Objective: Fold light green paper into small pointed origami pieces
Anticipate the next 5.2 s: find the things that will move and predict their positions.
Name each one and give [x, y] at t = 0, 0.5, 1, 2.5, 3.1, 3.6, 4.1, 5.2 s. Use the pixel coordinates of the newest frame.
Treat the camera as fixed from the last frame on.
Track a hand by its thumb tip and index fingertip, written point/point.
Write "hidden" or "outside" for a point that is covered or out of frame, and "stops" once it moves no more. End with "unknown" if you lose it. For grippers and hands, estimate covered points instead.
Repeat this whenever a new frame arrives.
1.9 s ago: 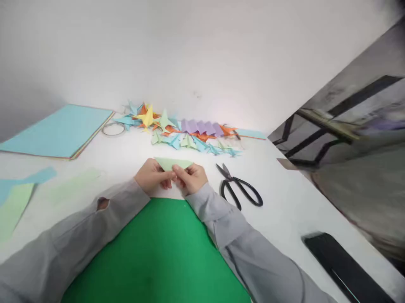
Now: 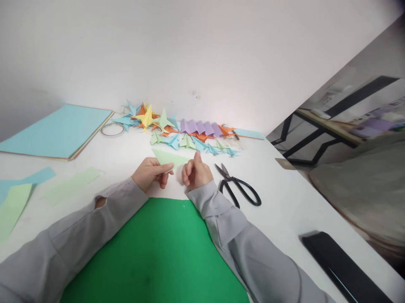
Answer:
light green folded paper: [171, 159] [168, 157] [175, 157] [177, 162] [172, 161] [170, 162] [171, 157] [179, 163]
left hand: [176, 165]/[172, 175] [174, 161]/[162, 184] [174, 164]/[165, 173] [170, 155]/[163, 166] [177, 171]/[171, 179] [176, 171]/[173, 177] [174, 161]/[169, 171] [177, 170]/[168, 181]
right hand: [197, 149]/[189, 173] [169, 168]/[170, 177] [170, 166]/[173, 175] [168, 172]/[168, 181] [173, 163]/[178, 174] [183, 155]/[179, 176] [182, 157]/[178, 173] [171, 165]/[178, 170]

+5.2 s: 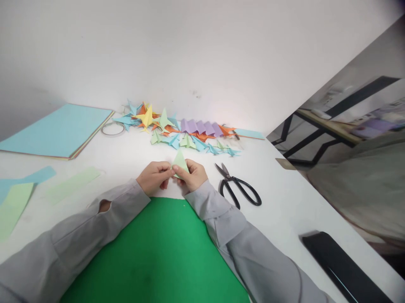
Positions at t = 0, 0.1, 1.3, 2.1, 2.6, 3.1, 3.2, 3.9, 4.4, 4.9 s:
left hand: [178, 171]/[169, 181] [178, 171]/[170, 181] [176, 166]/[166, 170] [178, 166]/[173, 166] [178, 168]/[173, 164] [178, 170]/[173, 165] [178, 170]/[173, 165] [177, 169]/[173, 164] [175, 165]/[173, 159] [174, 168]/[176, 158]
right hand: [172, 165]/[179, 171] [171, 166]/[180, 172] [181, 156]/[184, 170] [177, 162]/[177, 169] [178, 161]/[178, 168] [176, 163]/[178, 167] [177, 162]/[177, 168] [177, 163]/[177, 168] [181, 162]/[182, 162] [177, 168]/[178, 162]

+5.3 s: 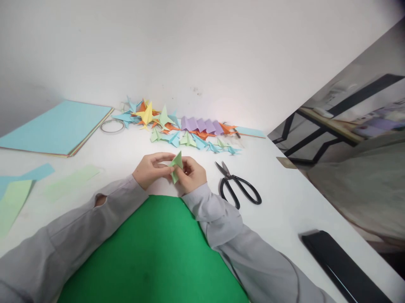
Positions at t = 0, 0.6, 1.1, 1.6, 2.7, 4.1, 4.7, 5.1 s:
light green folded paper: [176, 164] [174, 166] [183, 167] [180, 171] [179, 171] [171, 171] stops
left hand: [175, 171]/[176, 157] [174, 165]/[176, 158] [176, 173]/[178, 163] [176, 163]/[176, 162] [177, 163]/[178, 161] [173, 161]/[170, 161] [177, 167]/[174, 165] [180, 170]/[179, 167]

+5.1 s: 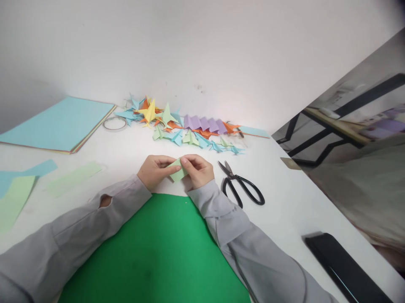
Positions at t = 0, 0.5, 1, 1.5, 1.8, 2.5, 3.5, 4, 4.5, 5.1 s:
left hand: [183, 168]/[182, 166] [183, 169]/[180, 170] [183, 178]/[181, 166] [181, 186]/[186, 158] [181, 163]/[183, 161] [180, 167]/[179, 164] [175, 159]/[174, 154] [178, 162]/[176, 164] stops
right hand: [181, 159]/[182, 160] [178, 161]/[180, 162] [182, 159]/[183, 160] [187, 156]/[188, 158] [183, 158]/[185, 158] [179, 163]/[181, 162] [170, 170]/[174, 167] [173, 166]/[175, 167] [176, 162]/[179, 167] [176, 163]/[178, 166]

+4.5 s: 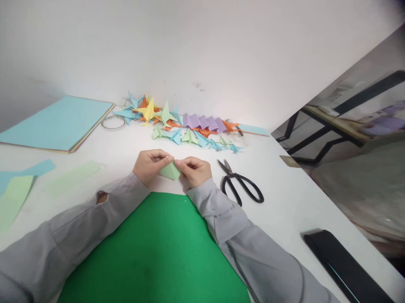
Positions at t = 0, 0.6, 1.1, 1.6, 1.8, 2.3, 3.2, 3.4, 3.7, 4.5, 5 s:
light green folded paper: [170, 170] [172, 172] [173, 171] [175, 171] [175, 170] [171, 170] [167, 173] [168, 174] [168, 176] [173, 163] [177, 159]
left hand: [176, 159]/[172, 160] [177, 162]/[174, 162] [176, 162]/[168, 162] [175, 155]/[166, 164] [170, 147]/[168, 161] [176, 162]/[170, 161] [176, 161]/[170, 162] [177, 162]/[170, 165] [178, 162]/[167, 166] [183, 170]/[174, 167] [181, 164]/[175, 161]
right hand: [174, 160]/[177, 165] [174, 162]/[177, 165] [178, 158]/[183, 167] [174, 162]/[177, 164] [177, 160]/[179, 163] [176, 160]/[177, 164] [173, 164]/[173, 168] [172, 165]/[172, 169] [171, 165]/[172, 171] [178, 156]/[179, 163] [181, 154]/[183, 162]

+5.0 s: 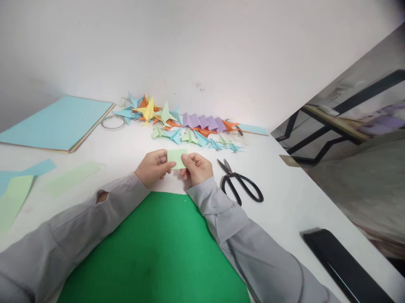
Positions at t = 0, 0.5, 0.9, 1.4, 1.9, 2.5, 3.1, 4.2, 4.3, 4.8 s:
left hand: [181, 163]/[175, 161] [174, 159]/[176, 161] [174, 158]/[173, 151] [174, 154]/[172, 156] [178, 160]/[171, 160] [177, 160]/[171, 169] [175, 156]/[170, 167] [175, 153]/[168, 169] [175, 153]/[167, 167] [172, 154]/[168, 165]
right hand: [181, 153]/[183, 162] [184, 155]/[184, 154] [178, 158]/[183, 153] [176, 159]/[181, 160] [170, 164]/[174, 164] [170, 165]/[175, 167] [170, 164]/[175, 166] [169, 164]/[171, 174] stops

